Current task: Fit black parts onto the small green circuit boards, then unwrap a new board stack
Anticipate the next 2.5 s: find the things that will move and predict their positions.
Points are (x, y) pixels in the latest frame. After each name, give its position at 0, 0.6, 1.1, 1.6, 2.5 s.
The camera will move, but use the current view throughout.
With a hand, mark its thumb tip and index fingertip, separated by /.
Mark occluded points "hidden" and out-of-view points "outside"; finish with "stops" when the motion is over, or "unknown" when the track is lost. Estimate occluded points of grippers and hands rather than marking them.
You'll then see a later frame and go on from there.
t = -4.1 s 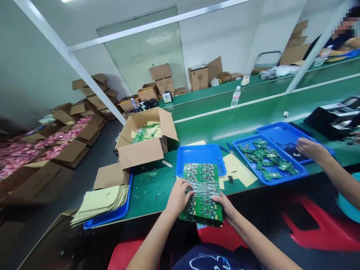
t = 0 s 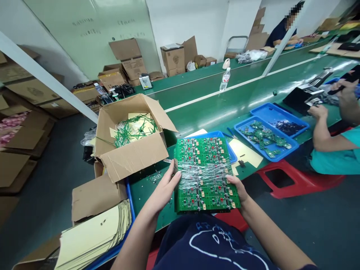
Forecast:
stack of green circuit board panels: (205, 175) (199, 181) (193, 189) (192, 193) (207, 192)
clear plastic wrap: (202, 175) (199, 183) (194, 188) (194, 193) (219, 206)
left hand: (179, 172)/(176, 159) (186, 184)/(185, 183) (178, 191)/(180, 195) (184, 203)/(180, 197) (208, 218)/(206, 223)
right hand: (225, 175)/(209, 169) (217, 184)/(208, 171) (207, 188)/(204, 174) (206, 190)/(200, 178) (227, 190)/(220, 193)

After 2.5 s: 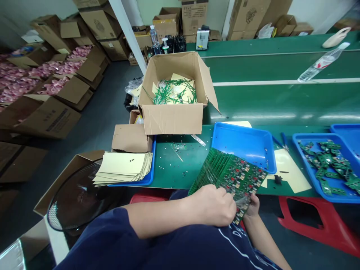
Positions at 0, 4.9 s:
clear plastic wrap: (239, 201) (203, 158)
right hand: (249, 191)/(239, 189) (242, 175)/(233, 185)

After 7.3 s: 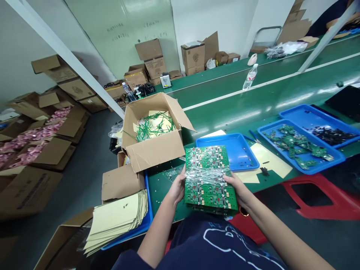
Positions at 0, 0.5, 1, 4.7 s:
stack of green circuit board panels: (208, 180) (219, 188) (234, 171) (184, 199)
clear plastic wrap: (207, 177) (178, 178) (227, 162) (226, 123)
left hand: (187, 173)/(191, 166) (157, 163)/(164, 166) (187, 165)/(195, 165) (166, 210)/(173, 205)
right hand: (222, 176)/(218, 168) (239, 185)/(229, 186) (261, 174)/(240, 168) (236, 114)/(231, 111)

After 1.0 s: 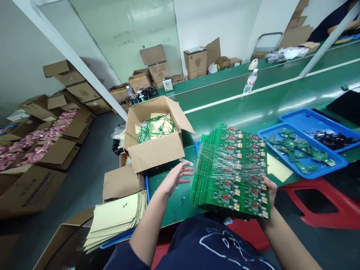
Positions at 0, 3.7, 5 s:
stack of green circuit board panels: (232, 173) (183, 199) (193, 215)
clear plastic wrap: (225, 164) (223, 126) (177, 188)
left hand: (186, 165)/(193, 166) (165, 209)/(172, 205) (169, 226)/(182, 218)
right hand: (257, 176)/(238, 170) (232, 117)/(228, 114) (147, 169)/(152, 174)

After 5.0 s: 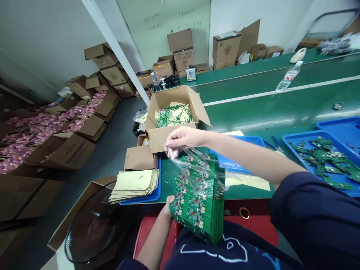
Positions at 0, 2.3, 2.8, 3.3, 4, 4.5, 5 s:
stack of green circuit board panels: (198, 195) (193, 177) stops
clear plastic wrap: (191, 165) (230, 50) (187, 71) (178, 122) (179, 131) stops
blue-handled cutters: (276, 145) (276, 145) (276, 145) (276, 145) (276, 145) (270, 146) (231, 174)
left hand: (176, 199)/(187, 196) (182, 184)/(174, 172) (175, 105)/(177, 108) (168, 99)/(166, 103) (179, 112)/(177, 112) (191, 178)/(181, 174) (190, 178)/(184, 175)
right hand: (168, 144)/(171, 150) (246, 52)/(221, 46) (192, 66)/(185, 63) (190, 90)/(186, 93) (265, 124)/(265, 123) (270, 138)/(277, 144) (246, 175)/(241, 175)

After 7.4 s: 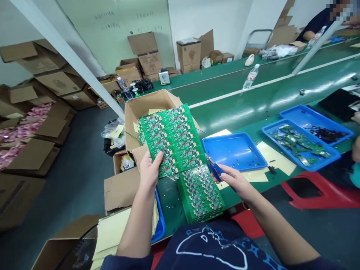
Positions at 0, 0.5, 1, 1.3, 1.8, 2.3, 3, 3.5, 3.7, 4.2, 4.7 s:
blue-handled cutters: (215, 169) (215, 165) (216, 170) (214, 169) (212, 165) (215, 158) (215, 153) (211, 150) (212, 151) (208, 143) (187, 104)
single green circuit board panel: (172, 140) (168, 142) (168, 145) (165, 145) (161, 143) (171, 152) (172, 158) (171, 155) (174, 162) (173, 155) (137, 158)
thin green board edge strip: hidden hidden hidden hidden hidden (205, 144) (207, 150) (203, 146) (207, 156) (201, 150) (177, 117)
left hand: (163, 152)/(160, 148) (158, 156)/(155, 150) (159, 159)/(155, 152) (157, 160)/(151, 153) (157, 163)/(151, 155) (161, 166)/(156, 156) (164, 171)/(159, 162) (167, 172)/(160, 166) (167, 174)/(163, 165) (169, 173)/(164, 171) (135, 172)/(132, 172)
right hand: (219, 174)/(208, 168) (217, 174)/(208, 165) (221, 175)/(209, 175) (220, 176)/(207, 174) (215, 175)/(207, 164) (221, 163)/(216, 172) (220, 158)/(210, 161) (211, 157)/(206, 155) (213, 152)/(208, 158) (208, 149)/(205, 150) (185, 113)/(189, 103)

